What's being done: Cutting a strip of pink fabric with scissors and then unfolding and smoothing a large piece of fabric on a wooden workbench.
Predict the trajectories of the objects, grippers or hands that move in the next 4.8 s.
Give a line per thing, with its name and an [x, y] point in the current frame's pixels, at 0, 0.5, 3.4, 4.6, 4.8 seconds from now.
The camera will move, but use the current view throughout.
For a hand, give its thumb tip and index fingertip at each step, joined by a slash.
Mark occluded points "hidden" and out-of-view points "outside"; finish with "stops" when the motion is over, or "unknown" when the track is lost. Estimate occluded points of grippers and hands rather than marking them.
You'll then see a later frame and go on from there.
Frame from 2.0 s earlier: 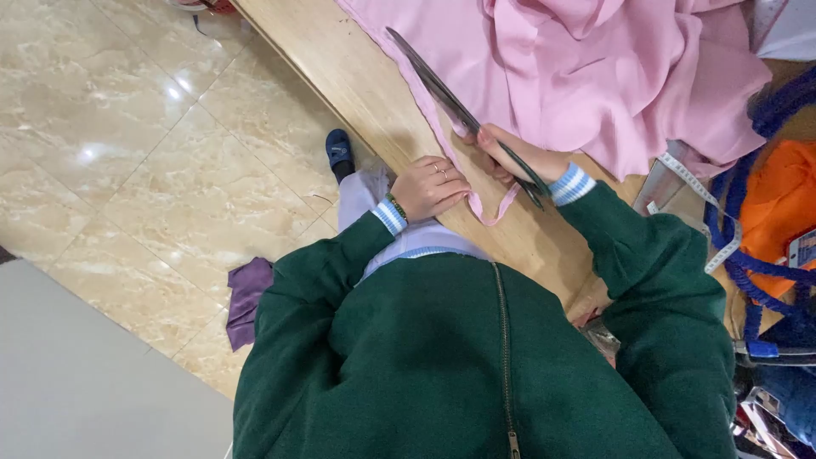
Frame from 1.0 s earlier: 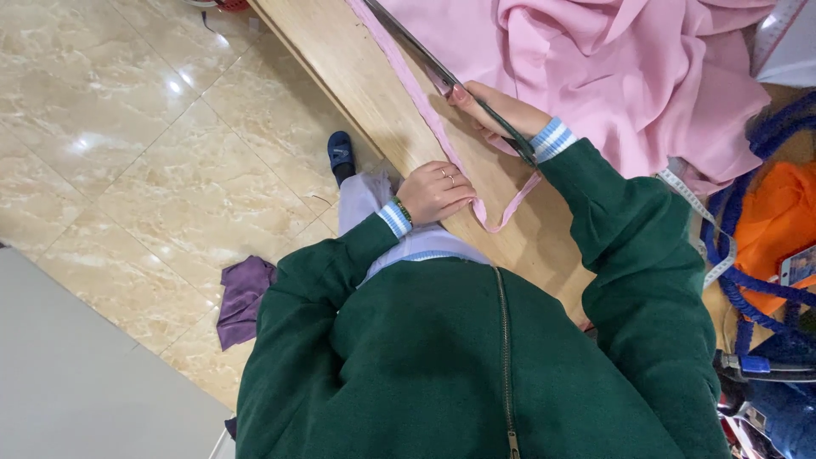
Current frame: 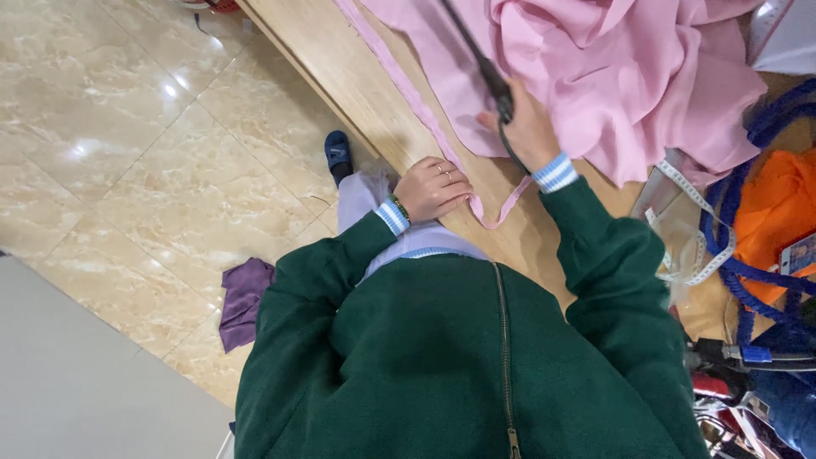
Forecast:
large black tailor's scissors: [492, 79] [585, 180] [502, 204] [497, 222] [481, 213]
large piece of pink fabric: [593, 74] [575, 93] hidden [568, 110] [565, 109]
narrow strip of pink fabric: [473, 198] [497, 201] hidden [459, 199] [457, 199]
right hand: [474, 114]/[494, 90] [554, 212]/[596, 190] [482, 226]/[511, 212] [513, 243]/[487, 232] [499, 235]/[476, 221]

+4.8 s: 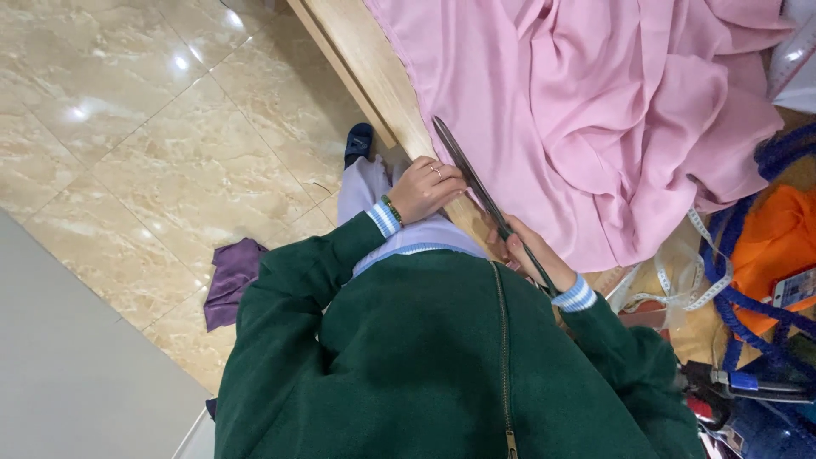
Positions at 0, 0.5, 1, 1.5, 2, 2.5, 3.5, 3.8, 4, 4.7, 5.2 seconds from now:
large black tailor's scissors: [492, 210] [497, 215] [481, 194] [476, 189] [478, 192] [476, 194] [478, 202] [478, 197] [471, 181] [467, 173] [467, 161]
large piece of pink fabric: [589, 115] [590, 123] [585, 127] [575, 130] [571, 132] [565, 127] stops
narrow strip of pink fabric: [469, 194] [473, 197] [471, 198] [467, 200] [470, 202] [442, 185] stops
left hand: [466, 190]/[465, 186] [470, 194]/[470, 190] [470, 193]/[469, 190] [470, 195]/[470, 191] [471, 197]/[469, 192] [439, 131]/[432, 130] [439, 137]/[431, 144] stops
right hand: [509, 233]/[485, 218] [509, 242]/[491, 220] [480, 219]/[480, 198] [482, 212]/[475, 191] [483, 212]/[475, 193] [488, 216]/[463, 207] [482, 228]/[472, 213] [482, 215]/[471, 201] [483, 198]/[465, 197] [484, 187]/[454, 189] [487, 172]/[456, 177]

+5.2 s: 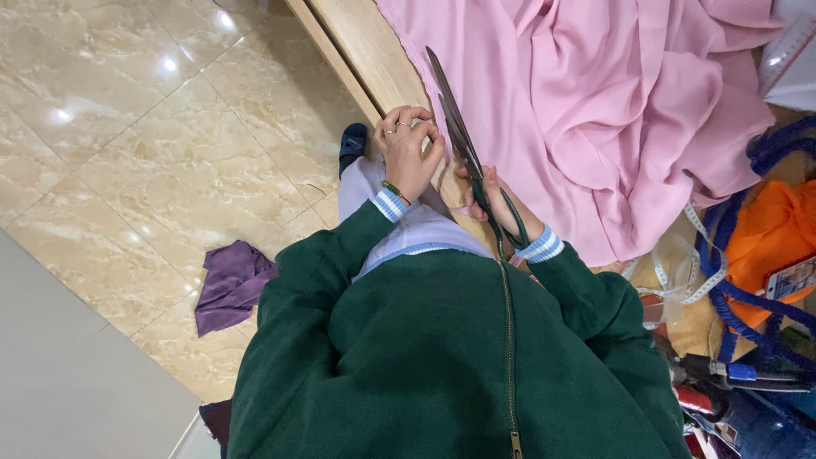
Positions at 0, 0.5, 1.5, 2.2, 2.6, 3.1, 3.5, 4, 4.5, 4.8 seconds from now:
large black tailor's scissors: [471, 156] [468, 142] [460, 107] [452, 82] [468, 109] [549, 201] [517, 205] [485, 167] [476, 140] [470, 134]
large piece of pink fabric: [589, 115] [589, 115] [589, 115] [589, 115] [589, 115] [590, 92] stops
narrow strip of pink fabric: [441, 181] [453, 206] [462, 212] [461, 215] [461, 215] [465, 221] [437, 200] stops
left hand: [441, 138]/[435, 143] [441, 141]/[434, 144] [439, 143]/[433, 146] [439, 144]/[432, 147] [440, 144]/[432, 147] [459, 177]/[448, 176] [432, 131]/[421, 129] [434, 135]/[425, 138] stops
right hand: [492, 166]/[459, 173] [486, 155]/[467, 174] [479, 113]/[467, 148] [464, 87]/[457, 113] [474, 124]/[472, 127] [548, 227]/[548, 202] [540, 223]/[506, 215] [506, 176]/[482, 184] [490, 157]/[477, 161] [484, 143]/[481, 163]

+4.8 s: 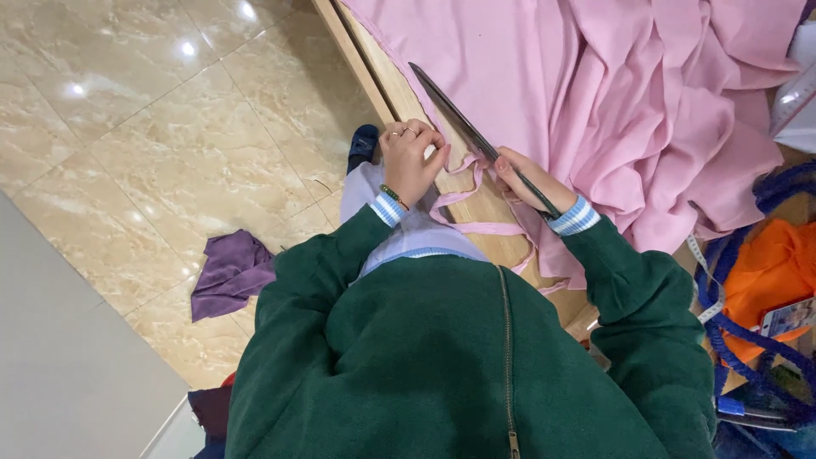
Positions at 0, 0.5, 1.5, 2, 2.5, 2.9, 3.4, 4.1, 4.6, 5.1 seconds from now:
large black tailor's scissors: [483, 147] [467, 123] [563, 145] [532, 140] [499, 125] [440, 99] [425, 67] [406, 46] [416, 48] [404, 5]
large piece of pink fabric: [604, 117] [604, 117] hidden hidden [560, 1] outside stops
narrow strip of pink fabric: [444, 204] [442, 205] [451, 187] [451, 187] [451, 187] [451, 187] [425, 126] [420, 114] [428, 128] [433, 124]
right hand: [496, 157]/[491, 176] [480, 130]/[469, 148] [530, 170]/[573, 153] [501, 160]/[538, 151] [487, 150]/[498, 133] [453, 106]/[434, 114] [440, 74]/[420, 111] [417, 55]/[402, 74] [429, 53]/[418, 74] [411, 8]/[415, 48]

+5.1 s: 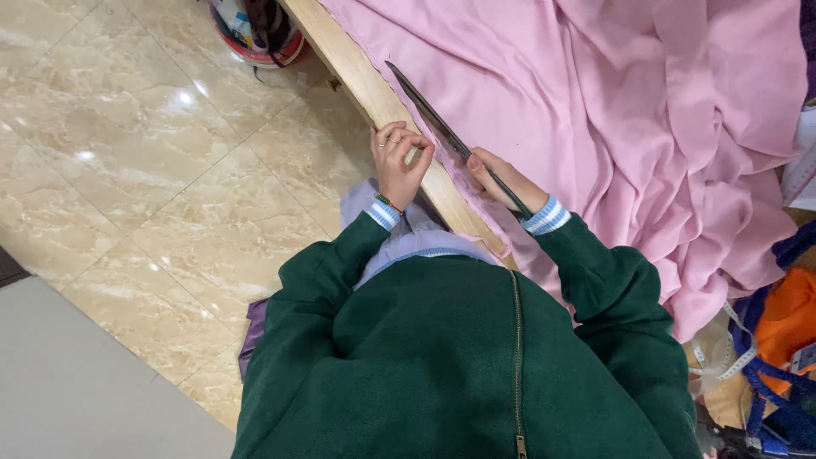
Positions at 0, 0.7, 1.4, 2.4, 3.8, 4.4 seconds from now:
large black tailor's scissors: [459, 147] [434, 108] [411, 75] [390, 63] [635, 342] [678, 347]
narrow strip of pink fabric: [459, 185] [460, 180] [451, 165] [447, 157] [449, 221] [444, 208]
left hand: [432, 147]/[428, 149] [432, 150]/[428, 152] [431, 153]/[427, 154] [425, 155]/[422, 158] [522, 281]/[523, 279] [517, 293]/[527, 287]
right hand: [469, 155]/[468, 175] [439, 117]/[438, 131] [411, 83]/[421, 101] [391, 79]/[409, 96] [625, 339]/[640, 343] [650, 346]/[691, 360]

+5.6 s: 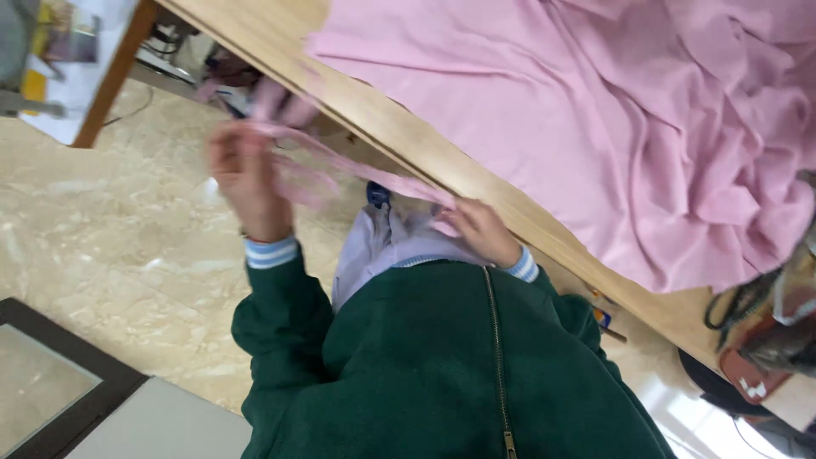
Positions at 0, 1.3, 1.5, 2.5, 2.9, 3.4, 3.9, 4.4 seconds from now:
large piece of pink fabric: [599, 121] [577, 100] [578, 89] [585, 51] [564, 69] [557, 69] stops
left hand: [266, 135]/[250, 136] [394, 78]/[385, 33] [405, 62]/[398, 17] [353, 38]/[329, 6] [337, 50]/[319, 12] [328, 82]/[333, 51] [329, 75]/[324, 60] [319, 49]/[325, 49]
right hand: [448, 215]/[447, 219] [448, 171]/[460, 149] [484, 159]/[497, 141] [536, 78]/[539, 51] [464, 79]/[476, 52] [475, 10]/[469, 12] [459, 20]/[478, 4] outside/[485, 3]

